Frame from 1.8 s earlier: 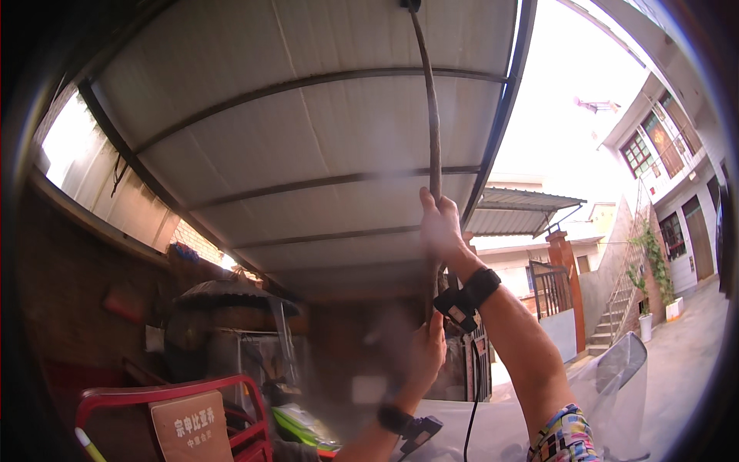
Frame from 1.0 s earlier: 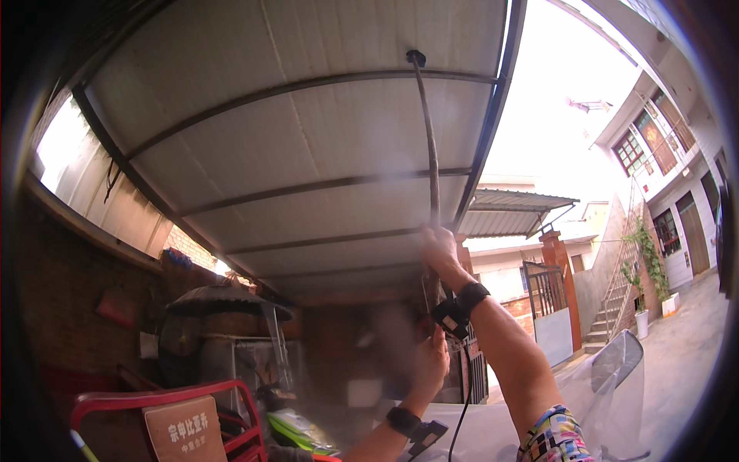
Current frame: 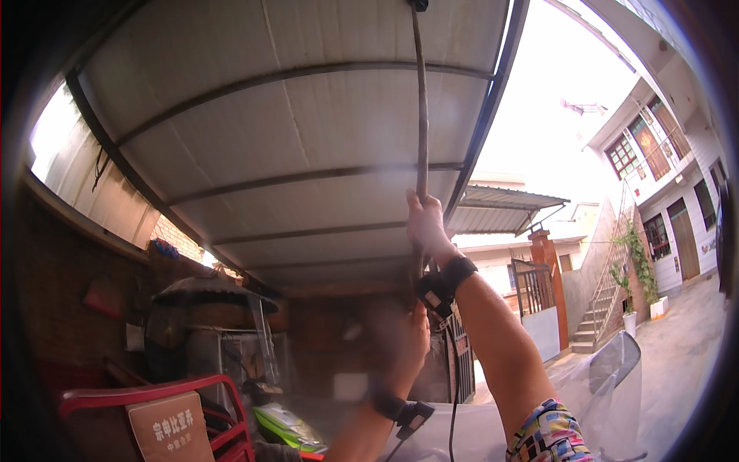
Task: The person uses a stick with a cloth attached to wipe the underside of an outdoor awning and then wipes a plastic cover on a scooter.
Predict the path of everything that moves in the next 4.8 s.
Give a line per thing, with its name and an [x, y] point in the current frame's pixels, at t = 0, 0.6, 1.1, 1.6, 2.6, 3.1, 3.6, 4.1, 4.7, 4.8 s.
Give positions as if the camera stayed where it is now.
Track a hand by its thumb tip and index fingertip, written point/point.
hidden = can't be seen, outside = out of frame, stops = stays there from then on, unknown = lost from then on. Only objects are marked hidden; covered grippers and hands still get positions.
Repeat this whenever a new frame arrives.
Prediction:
long wooden stick: [423, 156] [425, 166] [417, 100] [425, 159] [422, 141] [412, 133] [410, 95] [416, 156] [423, 106] [423, 110]
blue cloth: [419, 5] [403, 13] [405, 13] [408, 13] outside outside outside [373, 2] outside outside
left hand: [423, 305]/[426, 322] [429, 322]/[427, 334] [423, 271]/[427, 278] [421, 315]/[421, 332] [410, 308]/[407, 313] [418, 320]/[417, 327] [410, 269]/[412, 304] [422, 325]/[423, 343] [417, 268]/[425, 297] [416, 275]/[424, 301]
right hand: [411, 187]/[412, 203] [413, 203]/[415, 217] [403, 133]/[410, 156] [410, 196]/[408, 214] [405, 180]/[409, 201] [408, 170]/[406, 196] [402, 135]/[402, 161] [404, 193]/[402, 220] [412, 135]/[413, 163] [412, 143]/[414, 171]

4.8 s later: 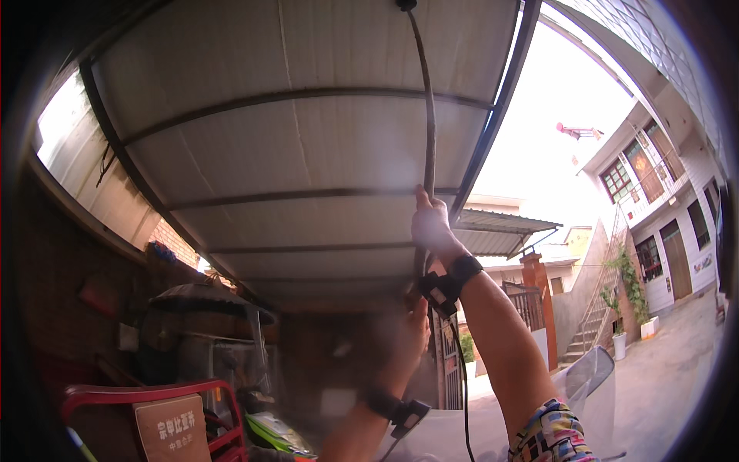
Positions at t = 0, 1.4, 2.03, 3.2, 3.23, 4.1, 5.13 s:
long wooden stick: [431, 152] [440, 169] [434, 171] [429, 203] [431, 198] [418, 187] [433, 150]
blue cloth: [406, 5] [425, 24] [403, 29] [395, 71] [397, 63] [390, 40] [409, 55]
left hand: [416, 294]/[422, 316] [426, 318]/[425, 323] [428, 325]/[425, 321] [429, 344]/[429, 356] [430, 342]/[428, 357] [411, 330]/[405, 325] [418, 291]/[424, 302]
right hand: [419, 180]/[418, 205] [423, 205]/[420, 224] [426, 201]/[422, 223] [425, 231]/[419, 248] [426, 228]/[420, 245] [414, 222]/[409, 242] [423, 177]/[424, 200]

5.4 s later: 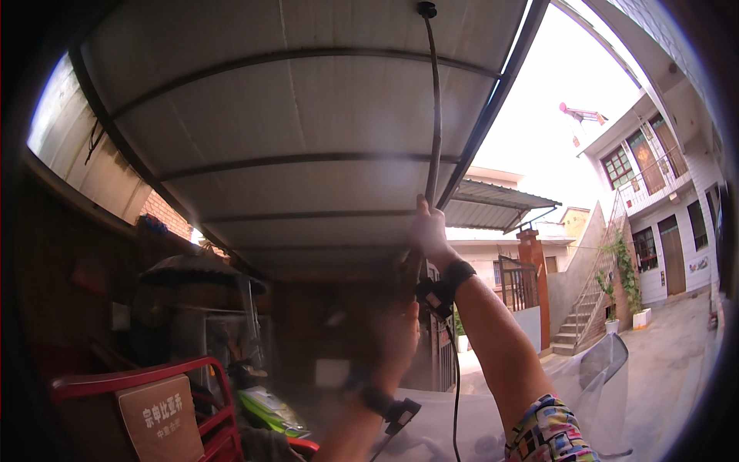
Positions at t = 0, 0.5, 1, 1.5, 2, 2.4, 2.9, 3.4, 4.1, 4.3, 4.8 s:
long wooden stick: [435, 157] [443, 173] [437, 100] [423, 118] [405, 190] [426, 153] [415, 73] [383, 158] [417, 113] [404, 64] [376, 95]
blue cloth: [427, 9] [420, 26] outside [391, 5] [383, 45] outside outside outside outside outside [363, 8]
left hand: [418, 306]/[413, 326] [437, 322]/[430, 328] [431, 273]/[427, 302] [416, 274]/[419, 300] [404, 330]/[403, 327] [430, 317]/[425, 324] [417, 233]/[416, 267] [385, 312]/[387, 318] [418, 288]/[418, 298] [407, 233]/[405, 271] [373, 255]/[377, 284]
right hand: [421, 193]/[417, 213] [429, 205]/[422, 225] [427, 133]/[427, 162] [411, 153]/[410, 175] [394, 224]/[392, 242] [416, 187]/[414, 210] [399, 106]/[407, 133] [371, 200]/[377, 219] [403, 151]/[405, 177] [395, 99]/[399, 127] [366, 132]/[371, 155]

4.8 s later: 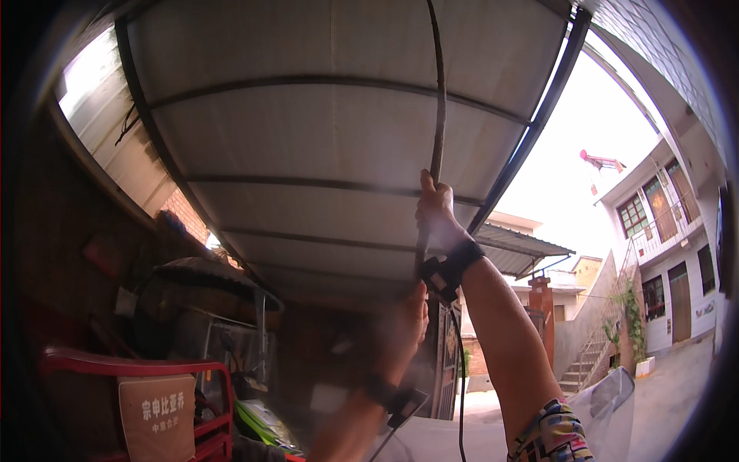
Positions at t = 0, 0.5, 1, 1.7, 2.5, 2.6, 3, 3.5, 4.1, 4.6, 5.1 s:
long wooden stick: [439, 134] [426, 218] [438, 198] [395, 215] [411, 208] [407, 217] [410, 217] [401, 221] [372, 210] [425, 207] [525, 224]
blue cloth: [431, 49] [419, 79] [426, 48] [380, 72] [381, 64] [377, 76] [386, 81] [385, 80] [358, 77] [393, 82] [500, 106]
left hand: [419, 282]/[419, 310] [408, 350]/[414, 357] [424, 351]/[416, 356] [384, 347]/[381, 350] [402, 340]/[406, 368] [399, 347]/[405, 362] [402, 347]/[403, 376] [386, 344]/[390, 371] [370, 341]/[372, 363] [430, 332]/[432, 362] [519, 339]/[512, 366]
right hand: [424, 167]/[424, 189] [414, 256]/[410, 274] [422, 238]/[418, 259] [379, 249]/[378, 266] [401, 241]/[399, 260] [399, 249]/[397, 267] [402, 247]/[399, 266] [391, 252]/[388, 270] [361, 240]/[362, 261] [415, 234]/[413, 257] [515, 250]/[512, 271]

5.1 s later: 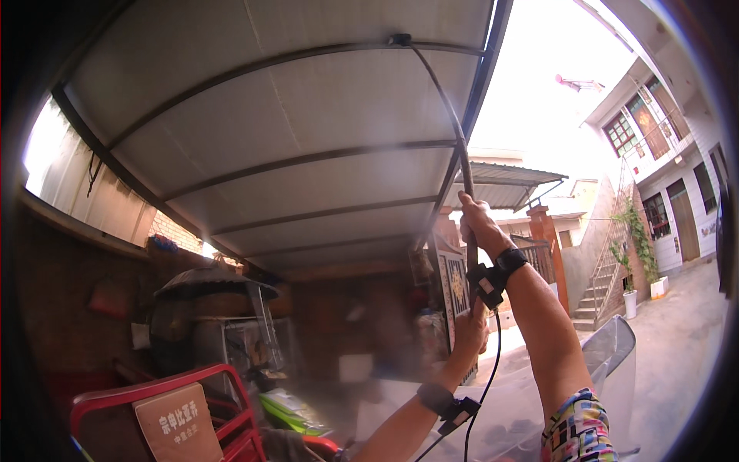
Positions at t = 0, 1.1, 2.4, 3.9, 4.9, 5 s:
long wooden stick: [464, 159] [514, 184] [406, 343] outside outside outside
blue cloth: [400, 40] hidden [295, 210] [417, 322] [374, 389] [376, 390]
left hand: [481, 291]/[480, 322] [486, 363]/[506, 377] [395, 346]/[428, 339] outside [363, 392]/[363, 387] [360, 391]/[364, 388]
right hand: [463, 191]/[464, 214] [523, 237]/[532, 265] outside unknown

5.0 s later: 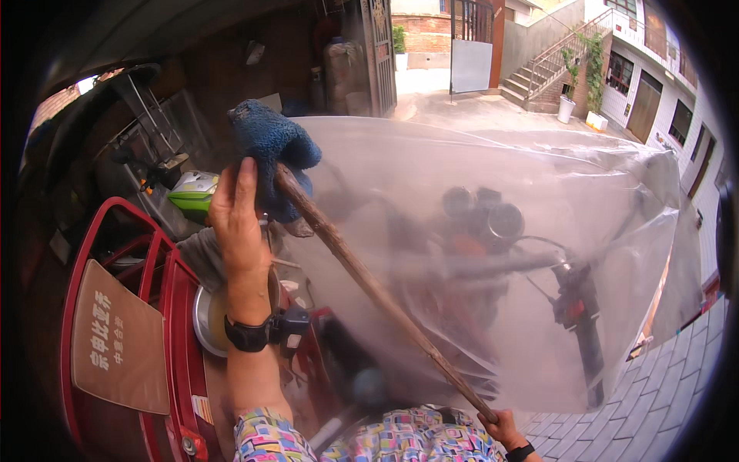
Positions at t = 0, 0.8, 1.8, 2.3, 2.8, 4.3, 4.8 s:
long wooden stick: [387, 304] [538, 303] [605, 459] [621, 454] [616, 412] [632, 318] [613, 243]
blue cloth: [274, 150] [257, 273] [449, 400] [448, 416] [477, 386] [559, 324] [592, 267]
left hand: [243, 163]/[250, 152] [219, 256]/[219, 247] [453, 384]/[452, 384] [460, 404]/[458, 403] [484, 373]/[479, 374] [562, 303]/[560, 298] [600, 258]/[599, 254]
right hand: [479, 414]/[488, 419] [502, 392]/[502, 407] [558, 446]/[543, 461] [604, 435]/[584, 449] [590, 401]/[574, 414] [598, 339]/[592, 357] [596, 300]/[595, 313]

